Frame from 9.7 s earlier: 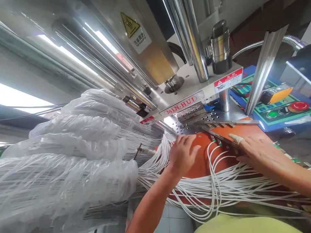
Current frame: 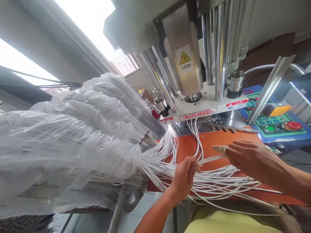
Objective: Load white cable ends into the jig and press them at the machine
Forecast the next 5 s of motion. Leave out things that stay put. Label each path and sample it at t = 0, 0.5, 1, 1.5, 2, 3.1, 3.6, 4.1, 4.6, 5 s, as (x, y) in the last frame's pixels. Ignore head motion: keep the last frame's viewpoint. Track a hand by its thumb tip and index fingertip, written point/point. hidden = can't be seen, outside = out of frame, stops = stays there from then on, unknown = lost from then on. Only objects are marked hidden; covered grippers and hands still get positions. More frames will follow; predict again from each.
long metal jig bar: (234, 129) (234, 129) (234, 129) (223, 125) (219, 135) stops
bunch of white cables with connectors: (207, 161) (228, 169) (222, 159) (208, 151) (212, 153) (207, 145) stops
left hand: (194, 166)/(195, 167) (228, 190)/(227, 178) (230, 153)/(233, 160) (218, 146)/(216, 147) (221, 149)/(222, 149) (211, 139)/(212, 141) (217, 141)/(214, 145) (216, 140)/(212, 146) (215, 140)/(213, 142) (208, 132)/(212, 135)
right hand: (233, 152)/(224, 151) (231, 160)/(228, 159) (235, 158)/(215, 146) (240, 127)/(233, 127) (227, 144)/(226, 144) (220, 147)/(223, 143) (219, 146)/(224, 144) (219, 145)/(223, 143) stops

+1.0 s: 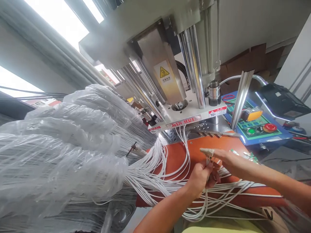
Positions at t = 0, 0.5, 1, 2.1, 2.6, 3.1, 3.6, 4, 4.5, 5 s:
long metal jig bar: (219, 134) (211, 131) (206, 142) (206, 143) stops
bunch of white cables with connectors: (208, 167) (195, 159) (200, 161) (195, 152) (196, 151) (198, 151) (197, 152) (195, 151) stops
left hand: (214, 162)/(219, 168) (204, 154)/(204, 155) (207, 157)/(209, 157) (199, 146)/(200, 149) (204, 149)/(202, 152) (204, 147)/(201, 154) (203, 147)/(202, 149) (196, 140)/(200, 143) (192, 141)/(192, 141) (199, 144)/(199, 146)
right hand: (221, 165)/(202, 155) (226, 132)/(220, 132) (214, 151)/(213, 150) (207, 154)/(210, 150) stops

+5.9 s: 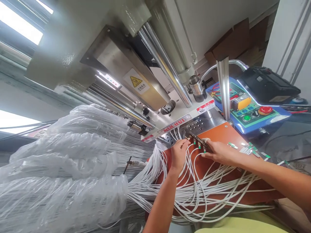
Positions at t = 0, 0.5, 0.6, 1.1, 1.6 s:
left hand: (189, 142)/(191, 143) (182, 142)/(182, 138) (182, 141)/(183, 138) (188, 142)/(191, 141) (190, 142)/(193, 141)

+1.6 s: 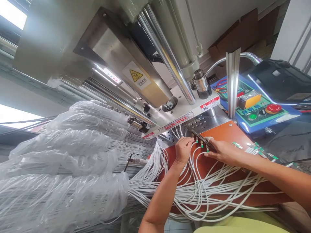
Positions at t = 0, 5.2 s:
long metal jig bar: (206, 142) (215, 153)
bunch of white cables with connectors: (194, 151) (197, 162)
left hand: (192, 141)/(195, 140) (199, 150)/(201, 138)
right hand: (206, 152)/(208, 146) (220, 132)/(219, 132)

